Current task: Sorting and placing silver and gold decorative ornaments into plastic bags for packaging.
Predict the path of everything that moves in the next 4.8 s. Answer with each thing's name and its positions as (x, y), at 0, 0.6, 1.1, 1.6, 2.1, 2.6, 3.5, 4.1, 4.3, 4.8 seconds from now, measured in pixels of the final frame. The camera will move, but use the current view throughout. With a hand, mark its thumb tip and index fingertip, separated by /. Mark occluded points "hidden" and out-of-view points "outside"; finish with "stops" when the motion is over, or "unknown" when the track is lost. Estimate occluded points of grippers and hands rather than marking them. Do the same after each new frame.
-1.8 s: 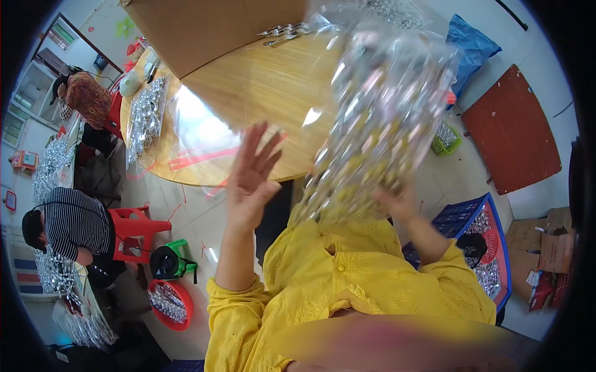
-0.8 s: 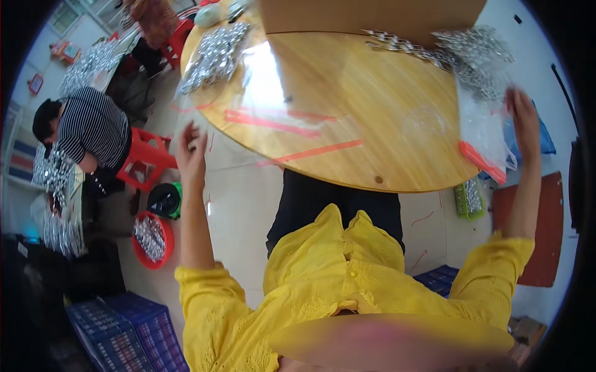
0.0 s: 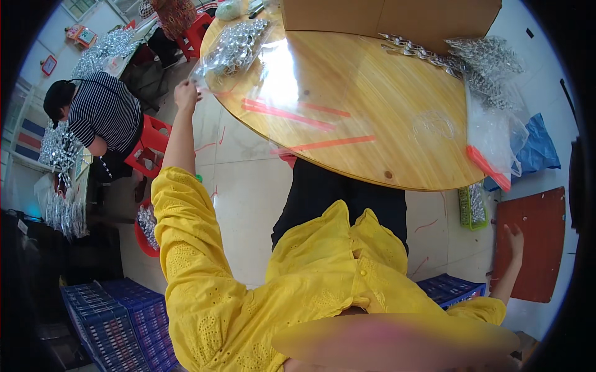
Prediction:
clear bag of silver spiral ornaments: (233, 48) (183, 13) (272, 142) (361, 177) (364, 170) (362, 177) (358, 176) (353, 172) stops
left hand: (199, 78)/(200, 81) outside outside (313, 110)/(357, 99) (340, 96)/(353, 84) (324, 106)/(341, 96) (315, 102)/(322, 85) (295, 103)/(313, 88) (295, 101)/(313, 89) (285, 116)/(301, 109)
right hand: (510, 232)/(518, 228) (489, 142)/(491, 128) (366, 141)/(363, 56) (430, 150)/(405, 134) (443, 121)/(437, 110) (389, 161)/(386, 149) (337, 82)/(333, 71) (427, 114)/(425, 102) (412, 118)/(411, 107) (425, 129)/(422, 123)

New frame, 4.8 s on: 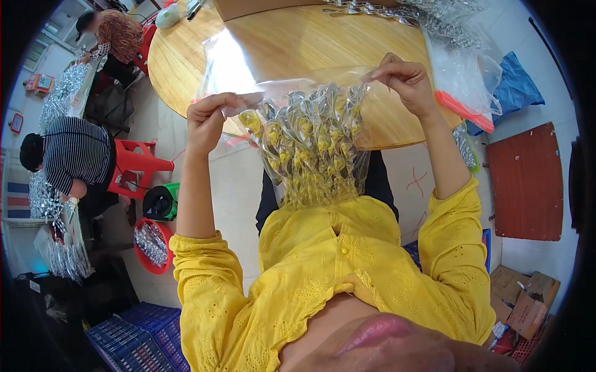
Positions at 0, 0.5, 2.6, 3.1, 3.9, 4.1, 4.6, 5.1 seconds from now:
clear bag of silver spiral ornaments: (307, 141) (308, 141) (450, 14) outside stops
left hand: (227, 106)/(240, 95) (242, 100)/(237, 82) (385, 282)/(480, 246) (287, 357)/(390, 314) (294, 321)/(267, 334) (309, 295)/(279, 319) (275, 135)/(270, 114) (254, 122)/(256, 108)
right hand: (380, 81)/(374, 75) (369, 84)/(376, 68) outside (503, 210)/(503, 210) (429, 92)/(429, 82) (396, 35)/(386, 12) (361, 24)/(354, 15) (325, 54)/(303, 37)

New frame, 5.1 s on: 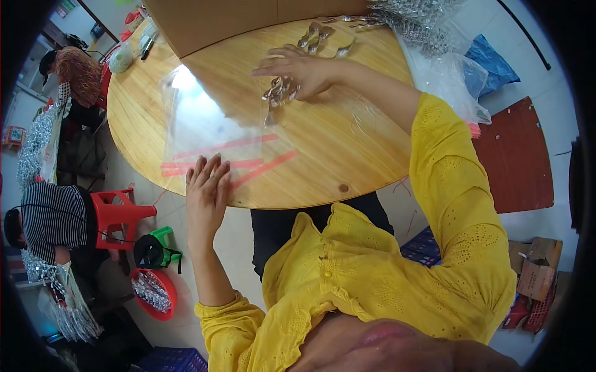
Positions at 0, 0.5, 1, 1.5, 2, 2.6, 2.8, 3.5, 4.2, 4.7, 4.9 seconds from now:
silver spiral ornament: (291, 74) (295, 77) (295, 77) (301, 108) (301, 113) (308, 58) (300, 84) (286, 185) (308, 191) (325, 215) (325, 246)
silver spiral ornament: (287, 79) (287, 71) (287, 71) (280, 78) (289, 94) stops
silver spiral ornament: hidden (334, 20) (328, 22) (296, 69) (325, 84) stops
silver spiral ornament: (321, 61) (312, 65) (312, 65) (306, 100) (282, 74) stops
thin clear string: hidden hidden hidden hidden hidden hidden hidden hidden (372, 117) (334, 128) (328, 166)
left hand: (229, 180)/(228, 164) (240, 167)/(218, 142) unknown
right hand: (292, 87)/(266, 72) (351, 25)/(343, 15) (335, 23)/(331, 19) (303, 52)/(289, 49) (369, 125)/(368, 117) (395, 18)/(392, 23) outside (393, 145)/(396, 136) (368, 129)/(369, 124) (336, 122)/(339, 122) (327, 163)/(327, 160)

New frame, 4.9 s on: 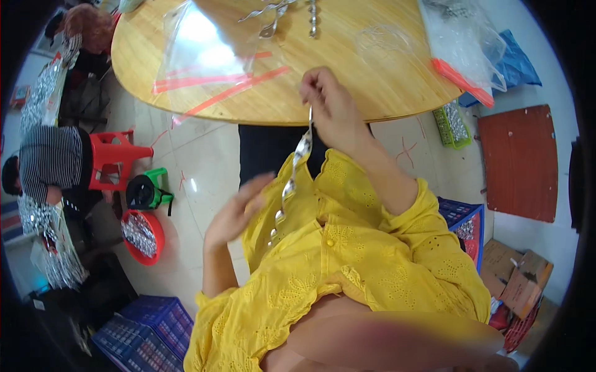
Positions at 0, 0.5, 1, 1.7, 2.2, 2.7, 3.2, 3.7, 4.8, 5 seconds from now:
silver spiral ornament: (294, 169) (257, 171) (260, 172) (262, 172) (268, 176) (270, 175) (273, 176) (271, 177) (269, 188) (264, 181)
thin clear string: (305, 91) (291, 124) (280, 125) (281, 121) (288, 129) (290, 133) (291, 136) (290, 137) (297, 135) (302, 135)
left hand: (271, 205)/(274, 181) (261, 132)/(276, 130) (268, 136)/(281, 129) (272, 139)/(284, 130) (277, 141)/(289, 127) (275, 144)/(278, 112) (288, 157)/(281, 125) (283, 148)/(290, 133) (301, 145)/(308, 135) (272, 131)/(283, 128)
right hand: (304, 87)/(306, 86) (297, 121)/(299, 120) (293, 131)/(299, 129) (294, 128)/(298, 124) (293, 139)/(303, 110) (301, 138)/(308, 106) (303, 148)/(303, 110) (299, 149)/(300, 111) (304, 128)/(297, 123) (330, 130)/(326, 126)

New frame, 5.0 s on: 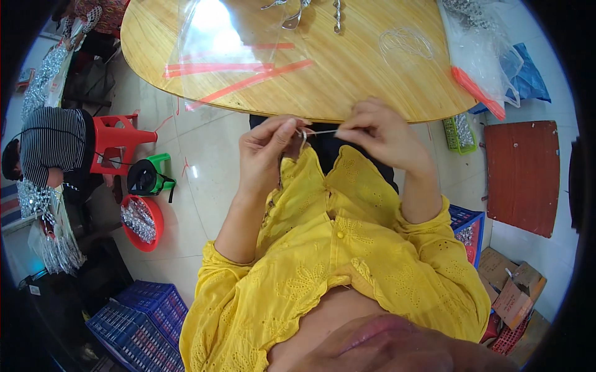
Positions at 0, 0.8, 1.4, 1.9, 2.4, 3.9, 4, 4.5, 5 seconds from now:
silver spiral ornament: (281, 175) (283, 162) (297, 170) (300, 170) (302, 170) (310, 162) (313, 160) (262, 177) (255, 180)
thin clear string: (321, 132) (328, 100) (333, 97) (343, 99) (340, 102) (336, 123) (339, 120) hidden hidden
left hand: (293, 125)/(303, 123) (298, 100)/(303, 97) (325, 104)/(331, 102) (334, 108)/(342, 99) (345, 113)/(351, 108) (331, 128)/(335, 144) (331, 127)/(336, 140) (274, 120)/(286, 127) (268, 131)/(283, 131)
right hand: (348, 130)/(344, 125) (361, 98)/(359, 91) (352, 99)/(352, 91) (355, 111)/(356, 98) (354, 105)/(358, 95) (340, 130)/(328, 118) (345, 127)/(337, 119) (409, 82)/(404, 77) (414, 61)/(413, 61)

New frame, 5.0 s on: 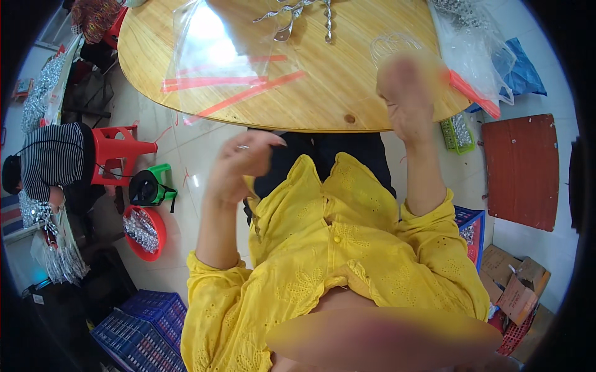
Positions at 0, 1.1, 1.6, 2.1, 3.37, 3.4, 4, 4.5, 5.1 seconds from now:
silver spiral ornament: (250, 193) (174, 65) (172, 72) stops
silver spiral ornament: (294, 15) (294, 15) (294, 15) (295, 12) (291, 152) (293, 153) (303, 152) (290, 148) (278, 149)
thin clear string: hidden hidden hidden (384, 58) (370, 84) (370, 86) (324, 104) (352, 43) (328, 73)
left hand: (263, 144)/(278, 143) (179, 72)/(169, 66) (249, 64)/(236, 38) (288, 43)/(278, 32) (295, 113)/(311, 107) (296, 112)/(311, 105) (298, 100)/(315, 93) (271, 97)/(291, 93) (253, 100)/(273, 94)
right hand: (406, 66)/(405, 66) (410, 79)/(408, 72) (392, 66)/(396, 63) (388, 60)/(392, 60) (379, 81)/(375, 80) (378, 82)/(375, 81) (337, 113)/(345, 108) (364, 45)/(361, 41) (351, 78)/(353, 71)

